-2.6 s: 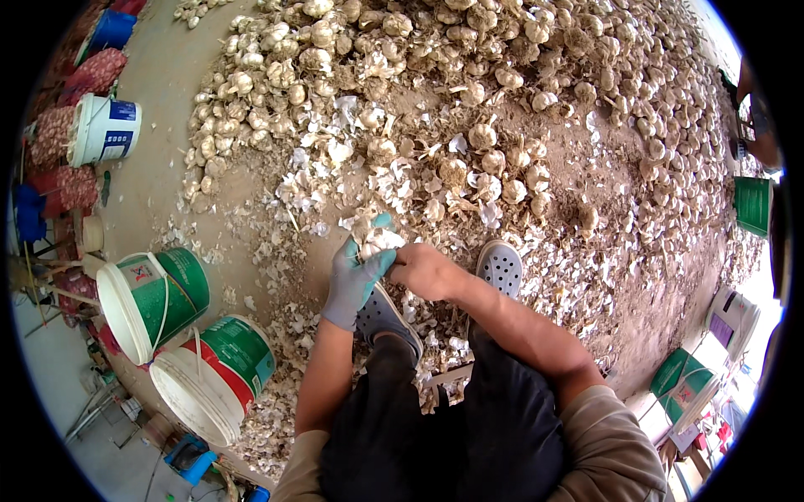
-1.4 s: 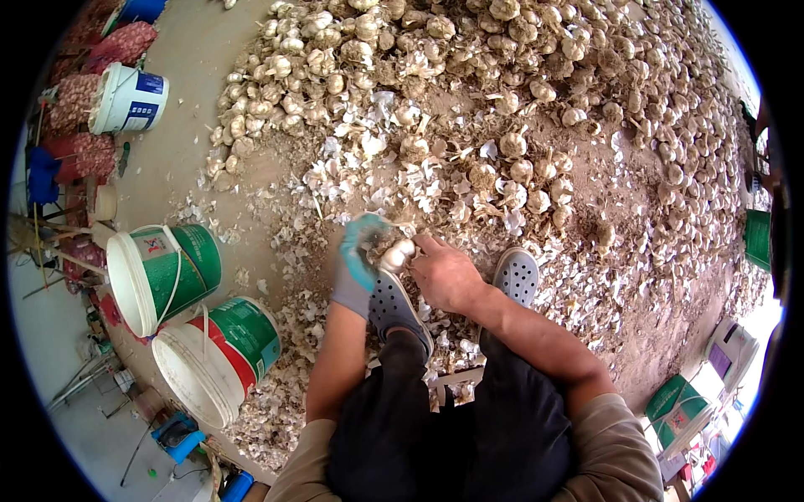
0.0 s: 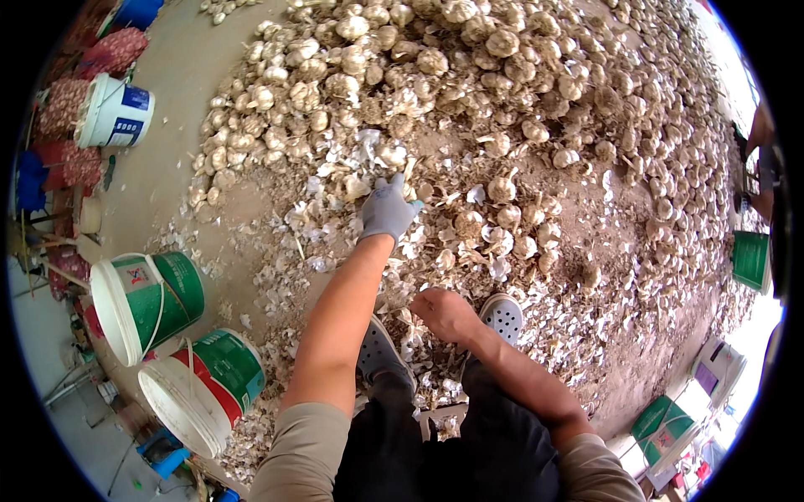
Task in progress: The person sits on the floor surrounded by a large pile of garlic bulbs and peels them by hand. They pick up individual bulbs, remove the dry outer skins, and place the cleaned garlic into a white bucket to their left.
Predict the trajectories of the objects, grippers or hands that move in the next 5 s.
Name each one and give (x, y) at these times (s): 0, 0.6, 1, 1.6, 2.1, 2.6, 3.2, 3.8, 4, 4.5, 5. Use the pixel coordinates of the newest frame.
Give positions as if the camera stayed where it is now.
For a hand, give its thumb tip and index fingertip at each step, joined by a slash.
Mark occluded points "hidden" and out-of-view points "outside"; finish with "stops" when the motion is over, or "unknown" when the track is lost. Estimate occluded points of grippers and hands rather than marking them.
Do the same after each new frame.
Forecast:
garlic bulb: (400, 192) (405, 287) (395, 295) (377, 285) (394, 281) (391, 286) (384, 297) (383, 289) (391, 288) (377, 298) (380, 310)
left hand: (419, 202)/(398, 173) (377, 270)/(403, 260) (364, 269)/(397, 267) (347, 257)/(367, 242) (392, 278)/(391, 255) (380, 266)/(389, 256) (366, 263)/(382, 257) (366, 262)/(377, 252) (373, 266)/(385, 251) (351, 255)/(378, 250) (344, 262)/(373, 247)
right hand: (414, 302)/(420, 303) (414, 285)/(398, 275) (399, 274)/(394, 273) (381, 288)/(392, 289) (412, 274)/(410, 258) (381, 298)/(401, 268) (389, 299)/(389, 269) (380, 301)/(395, 268) (388, 296)/(396, 265) (393, 301)/(394, 273) (393, 310)/(386, 290)

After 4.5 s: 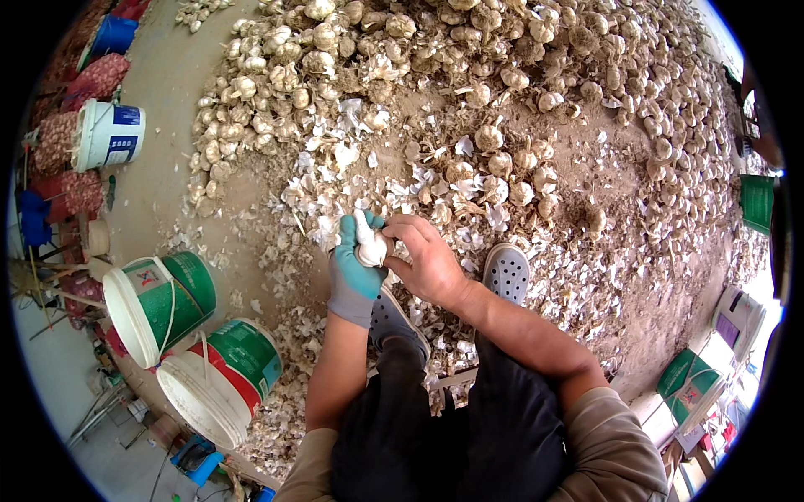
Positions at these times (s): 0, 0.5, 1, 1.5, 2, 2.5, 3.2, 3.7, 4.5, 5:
garlic bulb: (371, 248) (375, 262) (388, 263) (391, 259) (391, 283) (409, 276) (404, 265) (411, 272) stops
garlic bulb: (459, 173) (459, 173) (459, 173) (459, 173) (465, 176) (399, 236) (401, 226) (402, 232) (421, 262) (400, 226)
left hand: (349, 218)/(376, 211) (343, 226)/(371, 210) (374, 233)/(390, 234) (362, 230)/(393, 227) (364, 249)/(394, 250) (387, 233)/(408, 228) (381, 229)/(395, 221) (412, 239)/(405, 218) (401, 261)/(408, 211) (378, 230)/(391, 205)
right hand: (394, 260)/(392, 230) (395, 268)/(385, 247) (402, 270)/(389, 248) (408, 271)/(394, 244) (447, 181)/(461, 175) (400, 245)/(395, 233) (403, 242)/(411, 234) (426, 234)/(416, 222) (407, 229)/(403, 242) (404, 226)/(403, 227)

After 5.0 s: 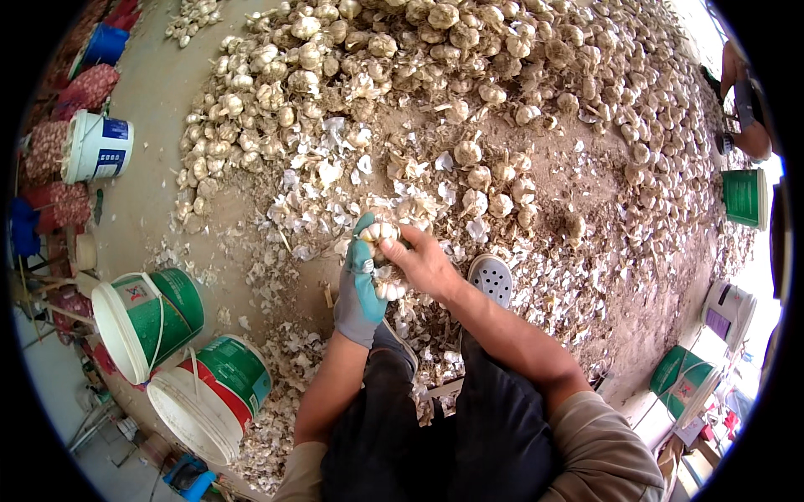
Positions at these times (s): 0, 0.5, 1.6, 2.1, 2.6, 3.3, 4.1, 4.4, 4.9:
garlic bulb: (391, 286) (395, 289) (391, 305) (388, 297) (361, 291) hidden hidden hidden hidden
garlic bulb: (381, 238) (387, 232) (389, 268) (377, 253) (347, 268) hidden hidden hidden hidden
garlic bulb: (475, 201) (475, 201) (475, 201) (475, 201) (475, 201) (475, 201) (399, 246) (391, 254) (367, 243)
left hand: (360, 243)/(372, 219) (386, 242)/(377, 214) (373, 269)/(380, 227) (355, 251)/(371, 230) (330, 254)/(354, 254) (208, 302)/(219, 294) (377, 219)/(407, 231) (364, 231)/(401, 224) (351, 232)/(374, 219)
right hand: (385, 238)/(385, 240) (397, 232)/(395, 227) (388, 232)/(384, 252) (376, 254)/(375, 241) (414, 233)/(432, 223) (413, 263)/(418, 258) (396, 230)/(392, 223) (437, 196)/(434, 199) (375, 265)/(386, 252)

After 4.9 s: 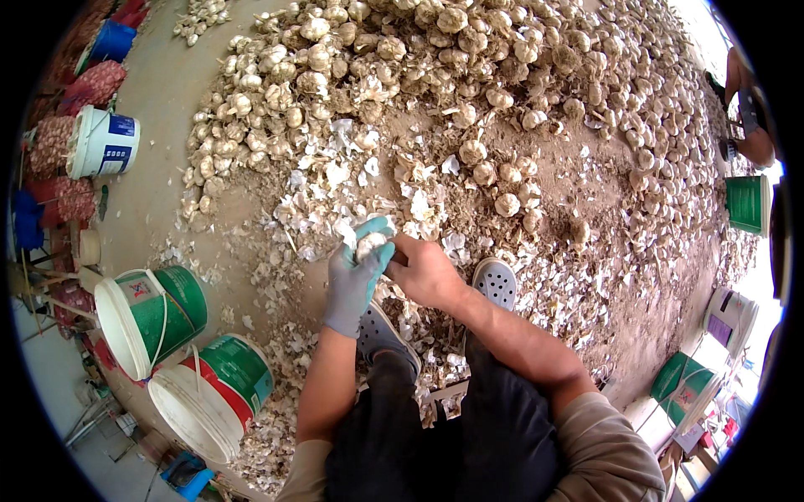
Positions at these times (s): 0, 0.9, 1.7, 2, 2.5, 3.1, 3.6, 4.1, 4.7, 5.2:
garlic bulb: (371, 246) (357, 268) (355, 271) (372, 258) (382, 259) (400, 283) hidden hidden hidden hidden
garlic bulb: (507, 205) (507, 205) (507, 205) (507, 205) (507, 205) (514, 196) (404, 251) (380, 248) (385, 246) (371, 261)
left hand: (355, 234)/(377, 223) (329, 248)/(356, 225) (346, 248)/(357, 235) (344, 243)/(372, 236) (355, 252)/(369, 237) (391, 260)/(406, 251) (393, 255)/(395, 237) (385, 258)/(372, 224) (373, 248)/(374, 221) (350, 237)/(367, 227)
right hand: (377, 268)/(388, 255) (366, 277)/(373, 296) (374, 289)/(382, 289) (384, 283)/(391, 283) (388, 282)/(393, 285) (499, 206)/(494, 197) (401, 241)/(397, 241) (383, 248)/(379, 239) (384, 254)/(383, 233) (371, 280)/(387, 274)

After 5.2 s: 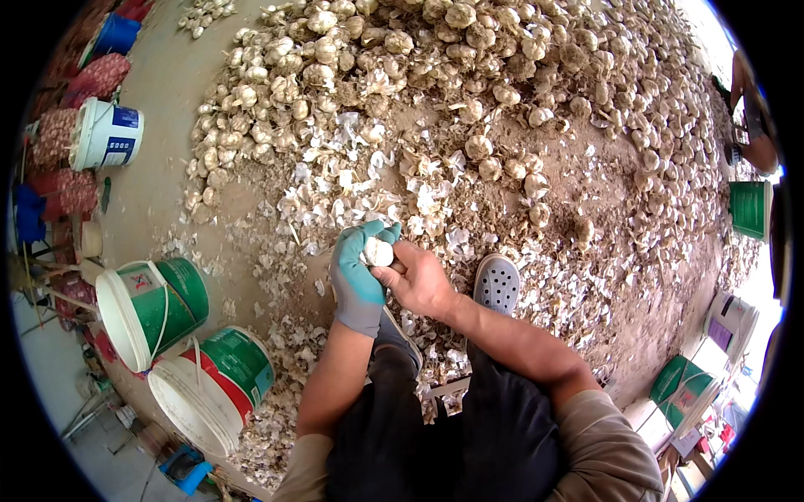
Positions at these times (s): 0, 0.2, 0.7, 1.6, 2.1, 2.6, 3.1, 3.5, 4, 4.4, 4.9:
garlic bulb: (378, 252) (377, 255) (383, 256) (366, 251) (379, 253) (379, 251) (371, 251) (372, 246) (387, 274) (394, 264) (395, 263)
left hand: (356, 229)/(373, 220) (351, 224)/(379, 216) (365, 230)/(383, 230) (368, 246)/(372, 228) (386, 252)/(385, 237) (368, 245)/(376, 224) (361, 242)/(375, 224) (336, 233)/(375, 216) (356, 215)/(372, 212) (385, 241)/(396, 230) (345, 233)/(378, 221)
right hand: (376, 273)/(393, 267) (387, 270)/(391, 262) (386, 275)/(392, 256) (379, 270)/(384, 247) (392, 267)/(393, 244) (388, 269)/(389, 237) (388, 266)/(389, 248) (390, 264)/(390, 238) (397, 274)/(392, 253) (404, 269)/(399, 251) (406, 269)/(397, 246)

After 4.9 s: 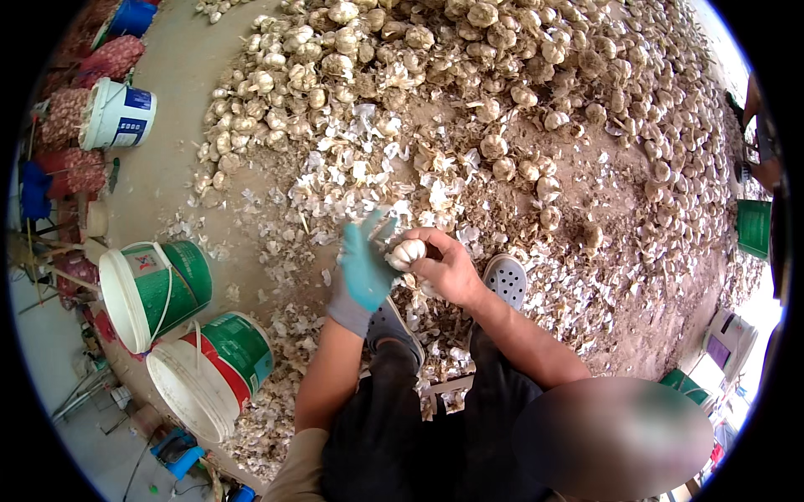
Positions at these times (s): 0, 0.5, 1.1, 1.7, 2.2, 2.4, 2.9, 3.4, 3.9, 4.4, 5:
garlic bulb: (407, 255) (278, 279) hidden hidden hidden hidden hidden hidden hidden hidden hidden
garlic bulb: (550, 217) (550, 217) (550, 217) (435, 233) (381, 259) (419, 243) (412, 252) (415, 271) (414, 262) (413, 245) (411, 258)
left hand: (357, 222)/(391, 213) (246, 286)/(261, 282) (281, 257)/(305, 252) (440, 248)/(431, 218) (339, 219)/(367, 211) (373, 219)/(405, 213) (377, 221)/(416, 229) (397, 231)/(420, 228) (396, 229)/(407, 235) (408, 240)/(411, 236) (384, 231)/(394, 230)
right hand: (416, 263)/(408, 239) (380, 287)/(382, 251) (477, 243)/(482, 239) (435, 223)/(416, 229) (400, 246)/(381, 238) (433, 238)/(408, 228) (413, 263)/(408, 219) (410, 289)/(415, 216) (410, 278)/(410, 222) (415, 265)/(410, 219) (403, 271)/(398, 225)

